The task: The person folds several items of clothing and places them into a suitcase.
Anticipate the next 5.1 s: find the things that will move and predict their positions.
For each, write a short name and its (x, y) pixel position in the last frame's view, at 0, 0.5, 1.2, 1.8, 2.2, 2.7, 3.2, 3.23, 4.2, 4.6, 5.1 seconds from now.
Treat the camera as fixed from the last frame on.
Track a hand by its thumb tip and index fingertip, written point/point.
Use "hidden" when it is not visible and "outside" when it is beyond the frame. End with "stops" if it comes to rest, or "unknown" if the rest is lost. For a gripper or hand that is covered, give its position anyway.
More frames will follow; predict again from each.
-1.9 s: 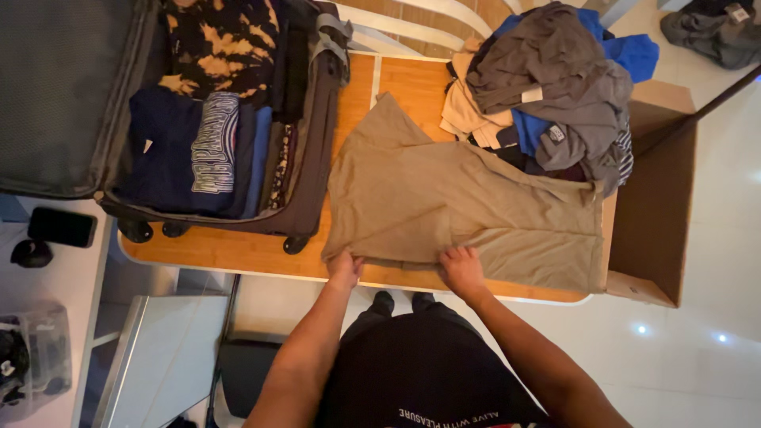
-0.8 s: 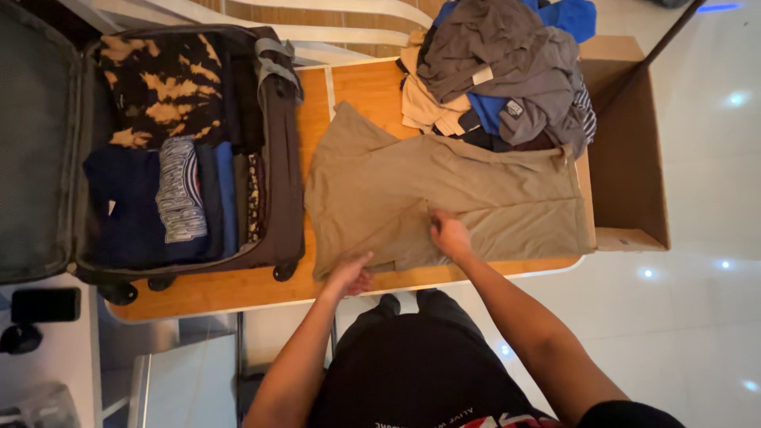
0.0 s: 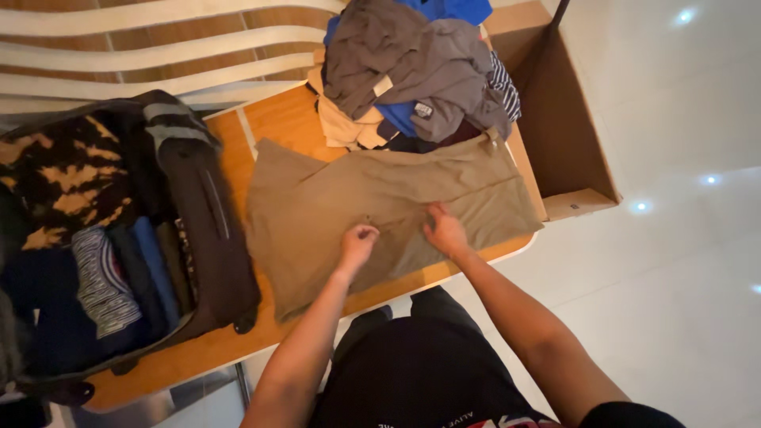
khaki t-shirt: (386, 208) (386, 213) (391, 211) (386, 219) (390, 228) (390, 225) (381, 226) (383, 226) (374, 230) (359, 225) (364, 231)
left hand: (376, 231)/(379, 231) (358, 170)/(346, 155) (377, 173)/(375, 161) (359, 200)/(362, 193) (365, 231)/(363, 227) (368, 241)/(367, 241) (364, 246)/(363, 246) (365, 246)/(365, 244) (303, 252)/(300, 249) (285, 248)/(287, 244) (271, 252)/(293, 251)
right hand: (426, 226)/(428, 209) (478, 157)/(501, 149) (501, 134)/(495, 153) (509, 148)/(505, 153) (519, 182)/(517, 190) (500, 174)/(511, 166) (496, 155)/(503, 156) (494, 155)/(501, 156) (337, 192)/(339, 186) (321, 180)/(329, 174) (307, 245)/(291, 234)

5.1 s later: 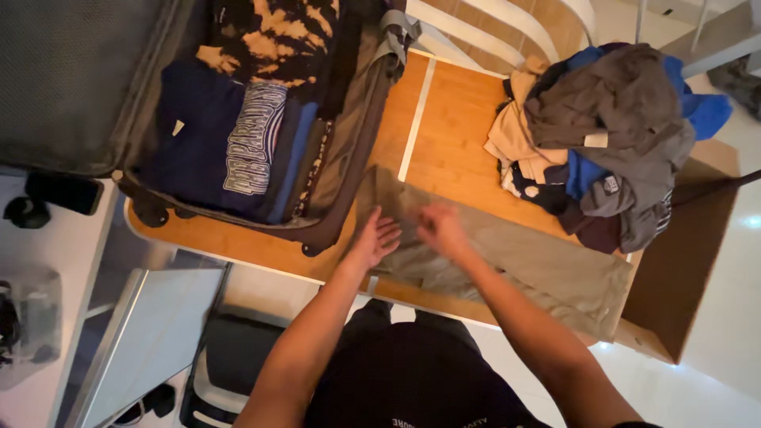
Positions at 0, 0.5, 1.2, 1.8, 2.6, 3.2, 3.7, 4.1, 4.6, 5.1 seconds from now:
khaki t-shirt: (482, 250) (485, 257) (491, 264) (498, 264) (501, 261) (511, 269) (525, 269) (541, 268) (519, 262) (503, 258)
left hand: (379, 208)/(392, 218) (384, 246)/(381, 238) (396, 268)/(396, 257) (384, 250)/(378, 244) (423, 238)/(421, 222) (499, 267)/(502, 259) (586, 288)/(587, 277) (589, 289)/(582, 286) (590, 281)/(577, 277) (580, 265)/(570, 254)
right hand: (424, 226)/(417, 208) (406, 281)/(407, 254) (398, 276)/(406, 268) (433, 268)/(439, 248) (474, 252)/(478, 242) (544, 293)/(549, 289) (610, 327)/(633, 330) (616, 326)/(636, 334) (610, 319)/(624, 320) (581, 301)/(591, 291)

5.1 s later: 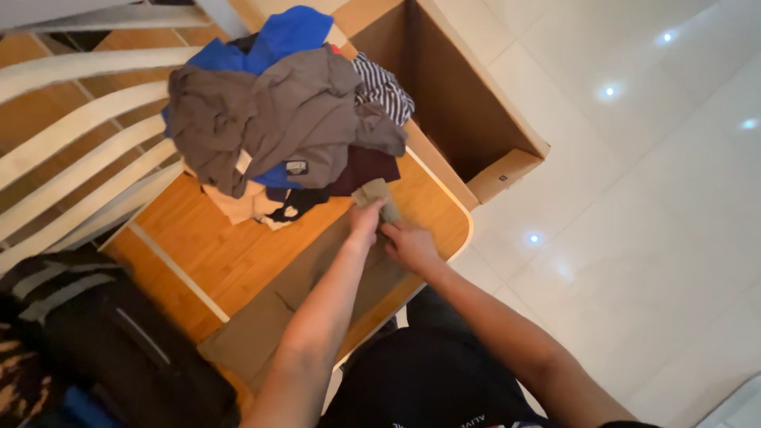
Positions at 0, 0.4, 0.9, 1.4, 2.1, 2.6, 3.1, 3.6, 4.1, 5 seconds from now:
khaki t-shirt: (312, 285) (304, 299) (307, 296) (294, 304) (309, 300) (310, 301) (300, 307) (295, 309) (294, 309) (262, 307)
left hand: (386, 198)/(379, 194) (335, 237)/(334, 231) (309, 258)/(308, 252) (324, 257)/(313, 251) (352, 248)/(353, 243) (354, 223)/(364, 227) (301, 271)/(306, 265) (258, 302)/(266, 300) (280, 327)/(274, 325) (235, 311)/(270, 285)
right hand: (387, 244)/(384, 231) (359, 290)/(355, 274) (339, 319)/(332, 302) (364, 266)/(375, 243) (373, 246)/(380, 237) (369, 242)/(376, 232) (338, 329)/(328, 305) (306, 365)/(286, 358) (345, 319)/(347, 308) (278, 315)/(263, 290)

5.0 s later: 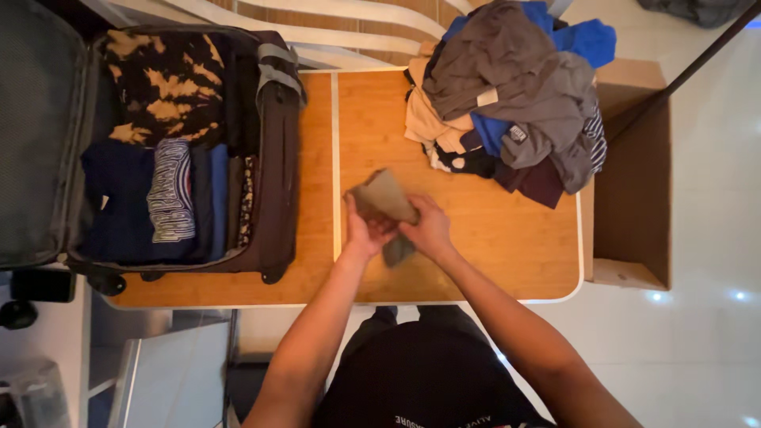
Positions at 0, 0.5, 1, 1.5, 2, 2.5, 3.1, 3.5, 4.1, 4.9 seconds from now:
khaki t-shirt: (385, 208) (404, 224) (403, 224) (395, 225) (405, 222) (409, 216) (419, 247) (430, 260) (440, 278) (449, 284)
left hand: (350, 196)/(378, 202) (378, 238)/(381, 231) (370, 204)/(361, 206) (354, 231)/(349, 233) (374, 245)/(376, 245) (405, 291)/(410, 295) (421, 296)/(428, 291) (429, 304)/(434, 300) (390, 284)/(409, 277) (402, 274)/(416, 274)
right hand: (402, 222)/(409, 195) (417, 267)/(404, 261) (433, 189)/(441, 186) (432, 195)/(439, 186) (460, 236)/(463, 238) (418, 252)/(412, 257) (444, 283)/(441, 280) (462, 297)/(454, 287) (479, 308)/(467, 298) (482, 295)/(475, 284)

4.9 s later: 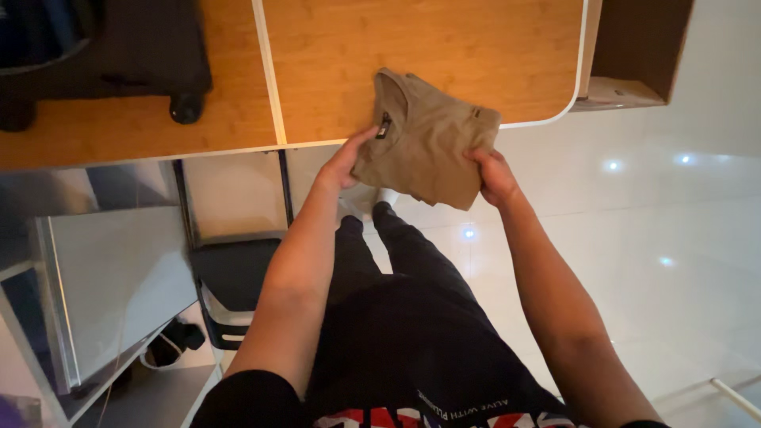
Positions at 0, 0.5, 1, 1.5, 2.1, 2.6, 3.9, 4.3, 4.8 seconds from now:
khaki t-shirt: (428, 140) (426, 147) (429, 147) (383, 168) (311, 178) (205, 139) outside outside outside
left hand: (368, 125)/(388, 131) (382, 133)/(389, 135) (383, 141)/(385, 134) (328, 177)/(322, 146) (249, 205)/(244, 162) (118, 171)/(112, 107) outside (34, 40)/(22, 38) (299, 148)/(301, 148)
right hand: (469, 150)/(460, 142) (466, 147)/(455, 139) (469, 147)/(459, 137) (435, 160)/(423, 145) (362, 160)/(349, 140) (278, 129)/(263, 102) outside (171, 55)/(156, 36) (376, 124)/(372, 120)

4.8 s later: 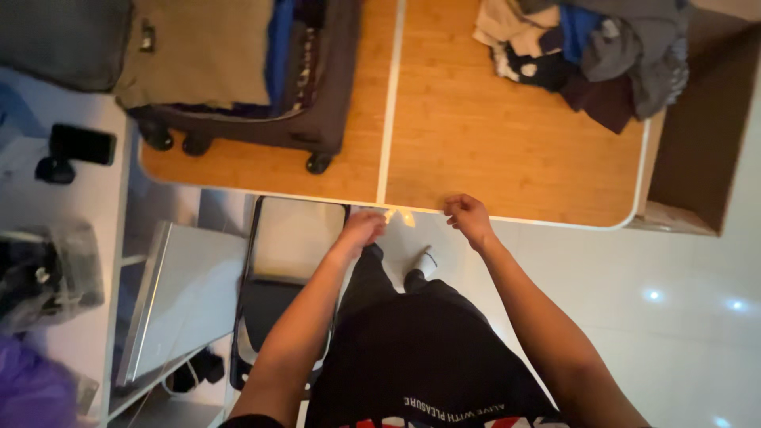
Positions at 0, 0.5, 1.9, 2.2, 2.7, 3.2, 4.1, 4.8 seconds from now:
gray t-shirt: (636, 42) (636, 42) (636, 42) (621, 9) outside (607, 63) (521, 144) (517, 145)
left hand: (381, 216)/(382, 216) (424, 217)/(424, 218) (544, 54)/(538, 74) (554, 47)/(547, 69) (553, 38)/(550, 43) (477, 124)/(488, 123) (424, 176)/(422, 175) (428, 176)/(432, 186)
right hand: (451, 208)/(447, 204) (497, 215)/(491, 212) (531, 171)/(528, 168) (537, 170)/(531, 167) (546, 166)/(540, 162) (560, 132)/(537, 132) (480, 189)/(487, 184) (465, 175)/(465, 167)

